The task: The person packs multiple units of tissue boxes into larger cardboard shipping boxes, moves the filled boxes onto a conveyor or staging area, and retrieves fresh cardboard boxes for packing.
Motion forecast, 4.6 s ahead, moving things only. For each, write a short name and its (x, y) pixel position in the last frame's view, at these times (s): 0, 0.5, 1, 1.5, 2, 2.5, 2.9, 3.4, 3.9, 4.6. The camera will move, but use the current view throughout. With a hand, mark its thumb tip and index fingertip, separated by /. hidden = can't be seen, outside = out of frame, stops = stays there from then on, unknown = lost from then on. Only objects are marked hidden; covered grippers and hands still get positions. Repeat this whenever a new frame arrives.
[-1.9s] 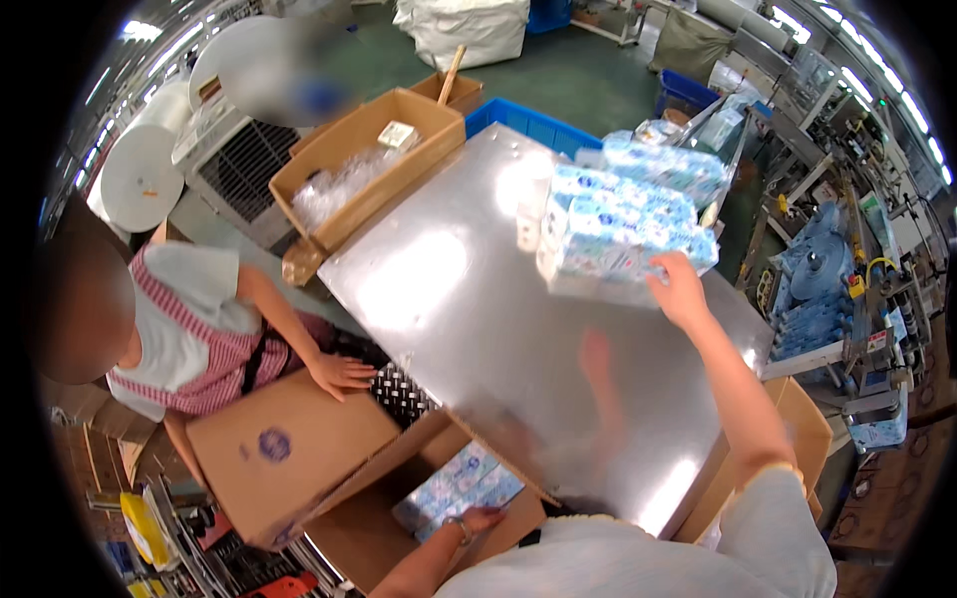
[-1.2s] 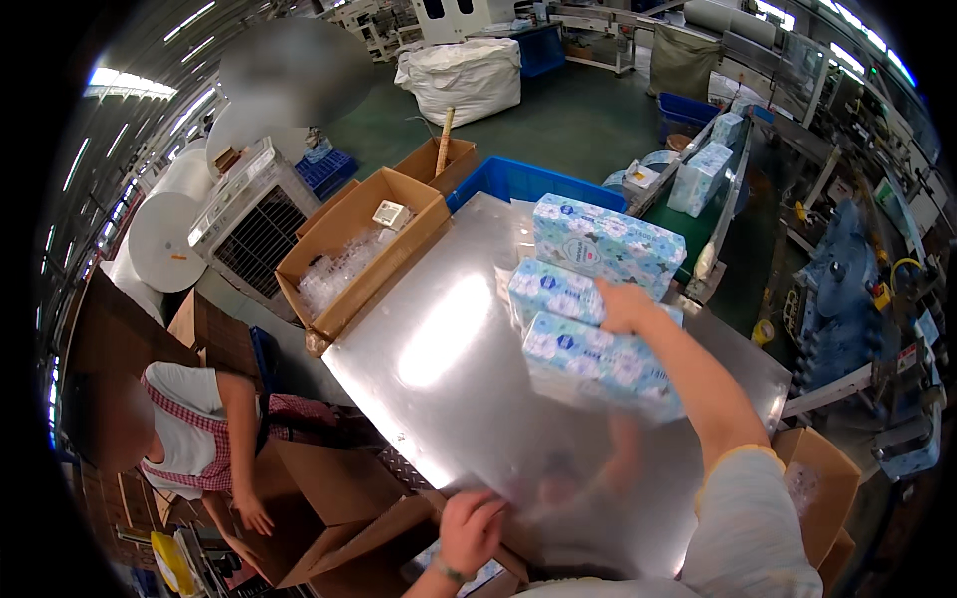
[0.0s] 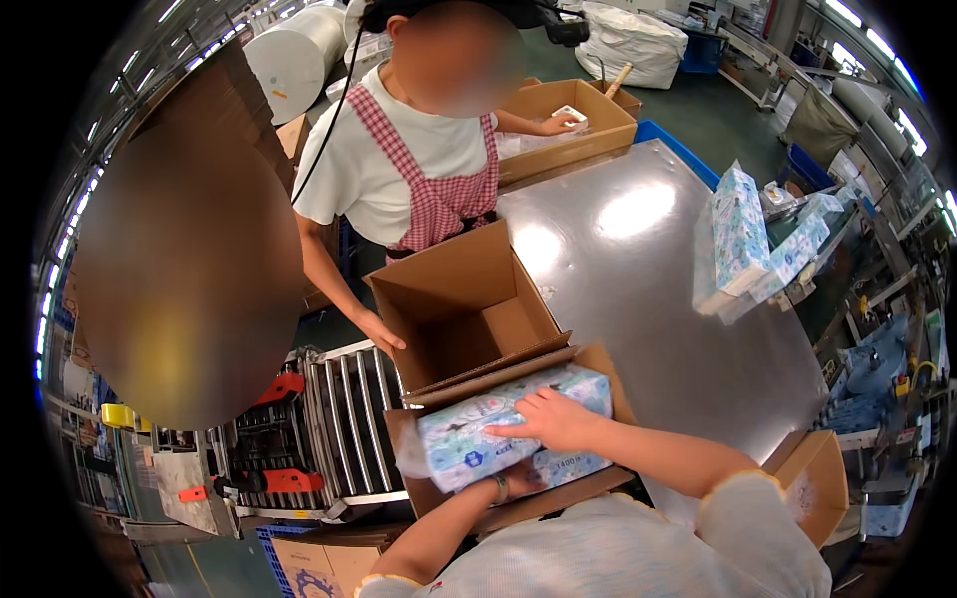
brown cardboard shipping box: (508, 441) (508, 441) (508, 441) (508, 441) (508, 441) (508, 441) (508, 441) (512, 446) (420, 467) (369, 461)
blue floral tissue pack: (511, 423) (498, 408) (529, 411) (529, 411) hidden hidden hidden hidden hidden hidden
blue floral tissue pack: (739, 227) (739, 227) (738, 235) (702, 333) (682, 370) (492, 470) (518, 436) (516, 447) (516, 447) hidden
blue floral tissue pack: (792, 251) (792, 251) (792, 251) (795, 283) (764, 418) (525, 505) (497, 397) (499, 409) (499, 409) hidden
left hand: (543, 488)/(531, 454) (526, 449)/(515, 413) (528, 408)/(526, 399) (656, 358)/(683, 325) (581, 426)/(559, 380) (521, 462)/(516, 425) (510, 462)/(496, 429) (443, 464)/(417, 444) (354, 494)/(342, 486) (346, 434)/(314, 407)
right hand: (539, 435)/(489, 427) (560, 380)/(559, 370) (717, 261)/(745, 243) (750, 324)/(779, 293) (717, 419)/(748, 364) (619, 466)/(650, 437) (508, 424)/(482, 400) (587, 384)/(585, 358) (503, 455)/(502, 432) (441, 476)/(452, 423)

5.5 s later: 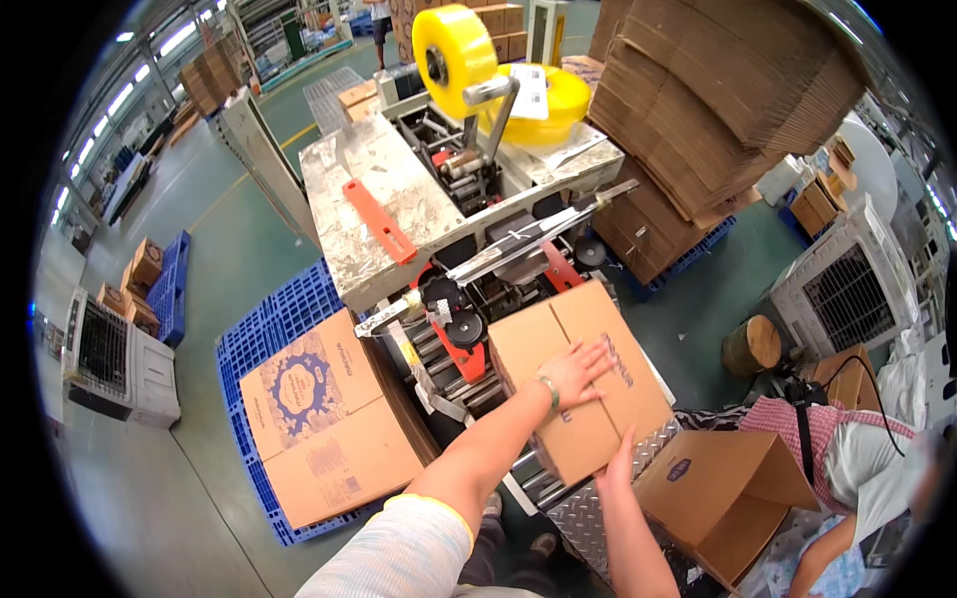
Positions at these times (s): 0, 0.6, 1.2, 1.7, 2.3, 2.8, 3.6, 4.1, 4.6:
brown cardboard shipping box: (579, 381) (555, 324) (546, 279) hidden hidden hidden hidden hidden hidden
brown cardboard shipping box: (329, 419) (329, 419) (329, 419) (321, 429) (221, 481) outside outside outside outside
left hand: (603, 393)/(613, 356) (442, 487)/(446, 469) (412, 493)/(416, 477) (416, 486)/(419, 472) outside unknown
right hand: (633, 428)/(621, 423) (609, 327)/(602, 333) (553, 578)/(559, 566) (595, 584)/(600, 577) (579, 572)/(581, 556) outside outside outside outside/(713, 589)

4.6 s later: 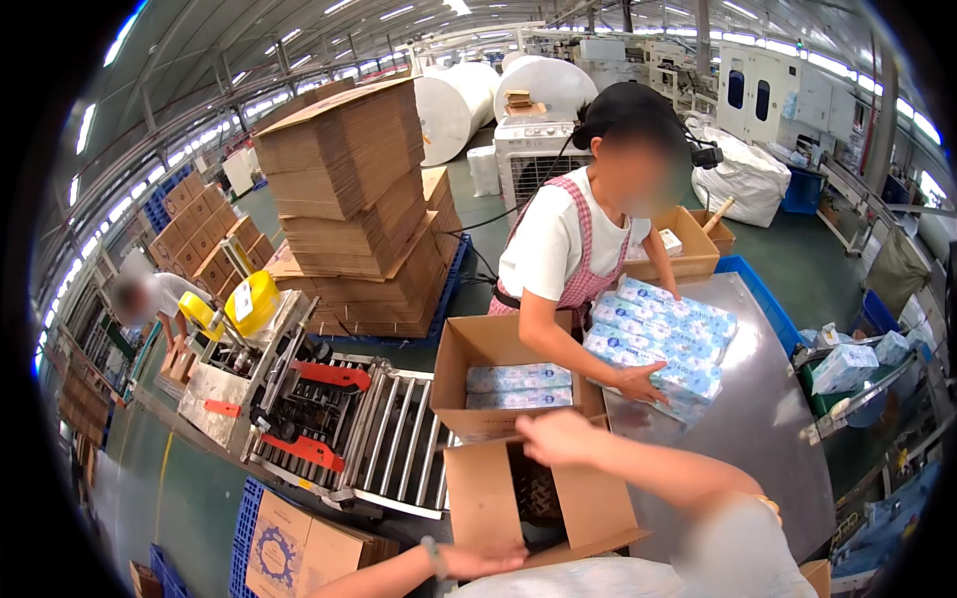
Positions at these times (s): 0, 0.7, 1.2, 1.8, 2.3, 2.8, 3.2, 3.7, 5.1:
brown cardboard shipping box: (538, 501) (472, 491) (559, 460) (543, 468) (617, 453) (617, 453) (617, 453) (617, 453) (542, 460)
blue floral tissue pack: (845, 366) (845, 366) (845, 366) (845, 366) (835, 364) (784, 381) (763, 404) (676, 353) (570, 512)
blue floral tissue pack: (891, 348) (891, 348) (891, 348) (891, 348) (891, 348) (891, 348) (812, 352) (762, 442) (558, 485)
left hand: (517, 569)/(524, 552) (365, 471)/(371, 469) (476, 453)/(493, 450) (428, 480)/(411, 463) (636, 432)/(652, 421) (674, 432)/(697, 390) (665, 432)/(691, 414) (580, 438)/(570, 389) (519, 409)/(517, 400)
right hand: (533, 461)/(533, 438) (559, 483)/(565, 485) (479, 504)/(491, 472) (656, 450)/(658, 433) (777, 410)/(777, 376) (765, 378)/(787, 348) (777, 398)/(803, 369) (744, 475)/(774, 428) outside

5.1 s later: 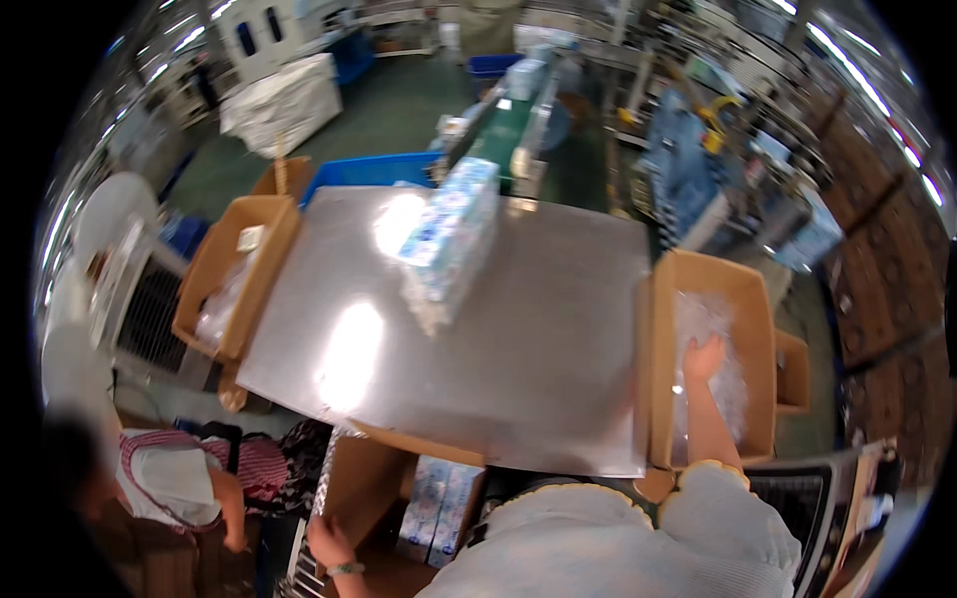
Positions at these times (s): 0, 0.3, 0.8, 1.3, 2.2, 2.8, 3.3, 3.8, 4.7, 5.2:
brown cardboard shipping box: (396, 508) (391, 518) (394, 524) (413, 520) stops
blue floral tissue pack: (449, 232) (449, 232) (449, 232) (449, 232) (449, 232) (449, 232) (434, 289) (430, 332) (451, 457) (464, 514)
blue floral tissue pack: (525, 78) (525, 78) (525, 78) (525, 78) (525, 78) (525, 78) (525, 78) (498, 223) outside (369, 517)
small clear plastic bag: hidden (724, 426) (687, 380) (707, 389) (457, 552) (482, 508) hidden hidden hidden hidden
left hand: (333, 519)/(323, 518) (332, 526)/(315, 517) (340, 539)/(317, 523) (365, 535)/(347, 517) (465, 548)/(436, 535) (489, 512)/(488, 512) (448, 481)/(448, 480) (413, 346)/(415, 301) (479, 533)/(445, 514) (433, 524)/(412, 510)
right hand: (692, 340)/(713, 334) (701, 400)/(723, 411) (674, 379)/(679, 378) (703, 387)/(700, 387) (479, 546)/(476, 543) (521, 452)/(512, 440) (492, 233)/(496, 219) (509, 275)/(510, 262) (416, 571)/outside (412, 508)/(406, 507)

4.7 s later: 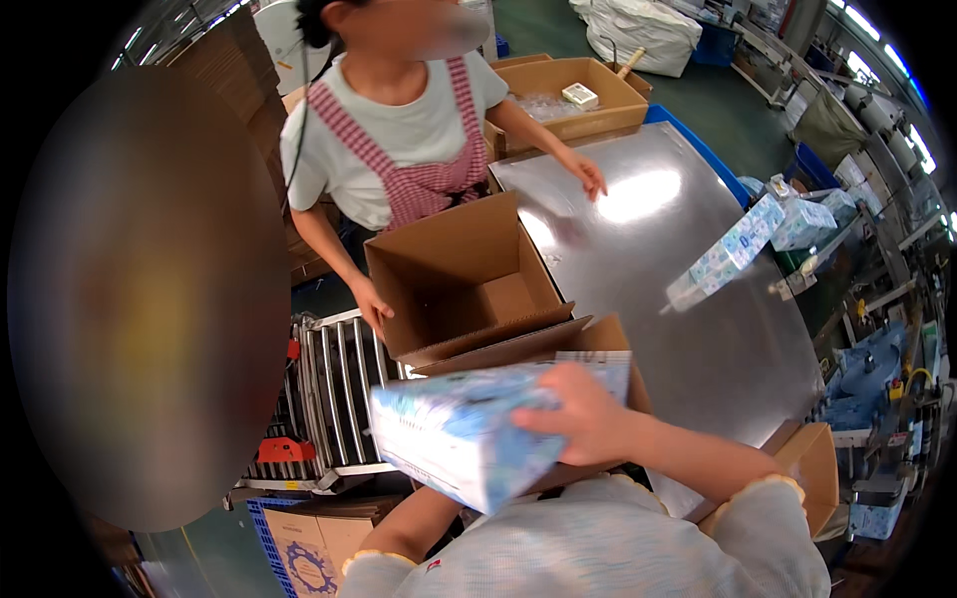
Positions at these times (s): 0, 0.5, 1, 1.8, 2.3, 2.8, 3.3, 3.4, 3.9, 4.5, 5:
brown cardboard shipping box: (523, 396) (523, 396) (523, 396) (523, 396) (523, 396) (523, 396) (523, 396) (523, 396) (523, 396) (476, 427) (342, 452)
blue floral tissue pack: (581, 392) (533, 436) stops
blue floral tissue pack: (478, 426) (517, 368) (511, 375) (549, 373) (590, 371) hidden hidden hidden hidden hidden hidden
blue floral tissue pack: (728, 251) (728, 251) (726, 234) (666, 282) (655, 275) (515, 366) (522, 406) (523, 411) (515, 398) stops
blue floral tissue pack: (803, 224) (803, 224) (803, 224) (780, 284) (761, 415) (732, 410) (470, 454) (511, 386) (502, 368) (481, 378) (481, 378)
left hand: (538, 458)/(533, 420) (521, 417)/(515, 391) (520, 413)/(521, 373) (681, 352)/(682, 304) (683, 268)/(661, 228) (511, 406)/(502, 354) (528, 434)/(524, 395) (521, 439)/(512, 403) (485, 415)/(452, 386) (403, 463)/(393, 457) (358, 527)/(349, 485)
right hand: (538, 441)/(501, 420) (536, 391)/(529, 385) (722, 262)/(701, 240) (740, 284)/(747, 280) (715, 422)/(750, 380) (718, 419)/(739, 357) (529, 445)/(470, 450) (515, 401)/(477, 388) (541, 388)/(543, 349) (579, 407)/(580, 394) (400, 475)/(389, 432)

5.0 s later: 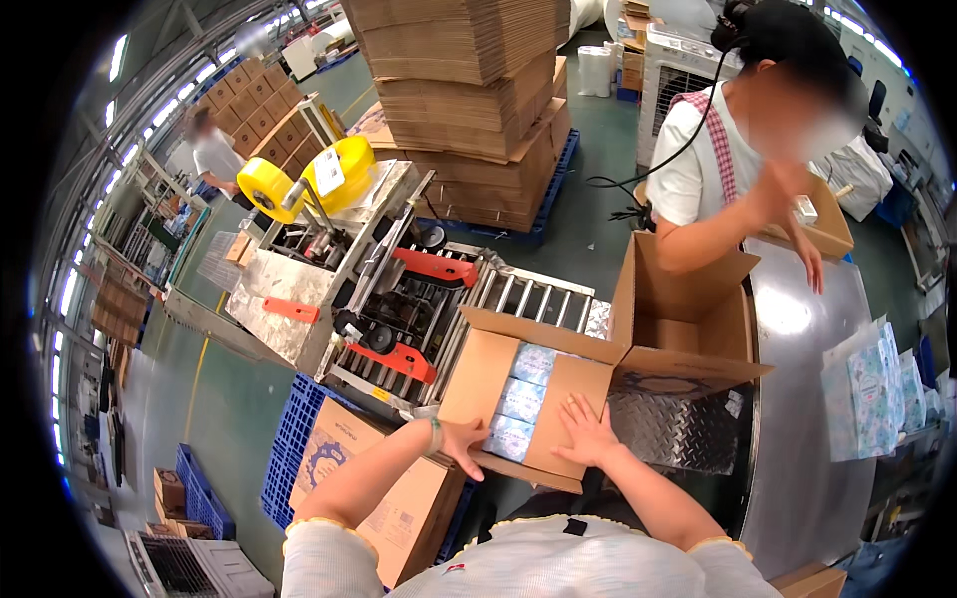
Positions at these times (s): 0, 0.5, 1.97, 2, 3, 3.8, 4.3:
brown cardboard shipping box: (526, 401) (525, 395) (395, 310) (391, 313) (347, 323) hidden hidden
brown cardboard shipping box: (366, 490) (366, 490) (366, 490) (366, 490) (296, 516) (658, 432) (664, 423)
left hand: (475, 477)/(483, 432) (544, 351)/(518, 322) (452, 406)/(444, 388) (453, 426)/(446, 409) (296, 572)/(289, 569) (595, 434)/(583, 390) (590, 375)/(569, 374)
right hand: (553, 449)/(564, 404) (576, 432)/(615, 405) (502, 288)/(507, 289) (502, 289)/(504, 292) (585, 457)/(582, 451) (725, 446)/(749, 447) (732, 479)/(728, 483)

